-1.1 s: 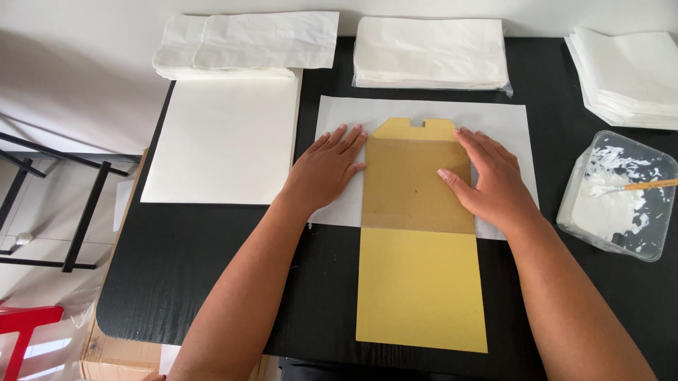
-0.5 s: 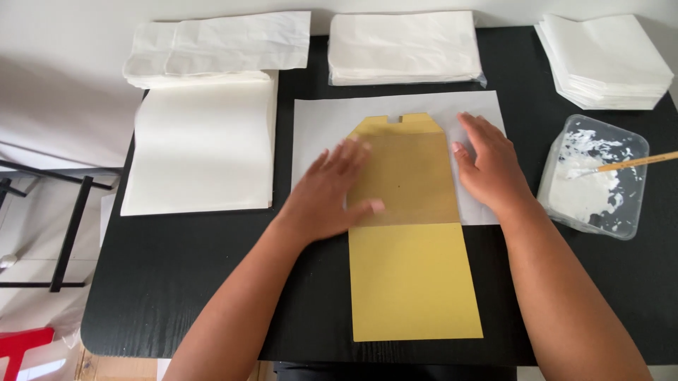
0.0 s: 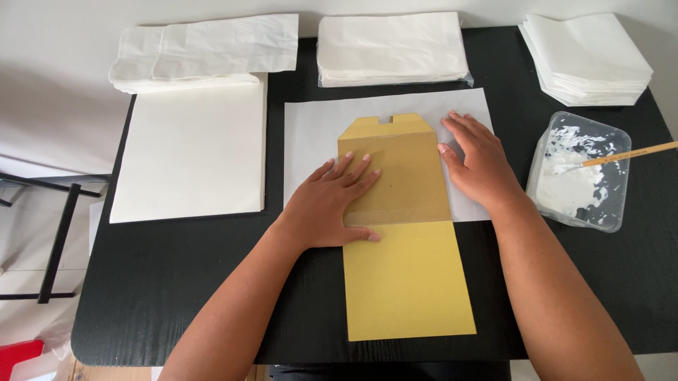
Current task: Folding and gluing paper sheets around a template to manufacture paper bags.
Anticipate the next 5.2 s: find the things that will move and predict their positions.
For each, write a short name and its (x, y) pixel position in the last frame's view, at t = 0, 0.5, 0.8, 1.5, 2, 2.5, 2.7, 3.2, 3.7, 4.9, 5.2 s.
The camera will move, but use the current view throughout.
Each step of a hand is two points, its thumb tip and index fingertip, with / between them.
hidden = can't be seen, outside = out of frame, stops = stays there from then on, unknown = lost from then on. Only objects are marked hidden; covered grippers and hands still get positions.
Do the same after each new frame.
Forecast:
white paper sheet: (390, 106) (390, 106) (390, 106) (390, 106) (392, 107) (456, 158) (456, 159) (407, 158) stops
left hand: (380, 240)/(377, 174) (381, 240)/(377, 175) (380, 241)/(379, 176) (380, 242)/(380, 175) (382, 208)/(372, 145) (383, 207)/(372, 145) (383, 206)/(371, 143) (383, 205)/(373, 144) (401, 227)/(399, 187) (406, 136)/(379, 113) (391, 139)/(376, 108)
right hand: (439, 145)/(444, 119) (438, 145)/(443, 121) (441, 146)/(446, 122) (445, 147)/(457, 124) (449, 147)/(475, 115) (457, 137)/(490, 109) (468, 135)/(486, 120) (441, 139)/(424, 136) (431, 147)/(413, 138) (424, 267)/(441, 222) (424, 268)/(443, 223)

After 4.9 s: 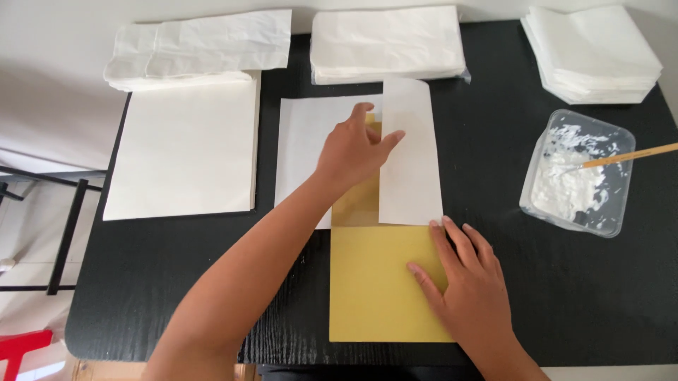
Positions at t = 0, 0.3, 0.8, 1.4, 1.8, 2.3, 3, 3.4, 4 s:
white paper sheet: (400, 159) (396, 158) (395, 159) (395, 141) (392, 121) (393, 171) (391, 203) (392, 173) (391, 124)
left hand: (398, 134)/(372, 110) (384, 137)/(369, 105) (381, 139)/(372, 104) (434, 217)/(450, 179) (440, 195)/(443, 144) (436, 128)/(427, 86) (436, 173)/(442, 130) (437, 135)/(432, 91) (432, 201)/(444, 147)

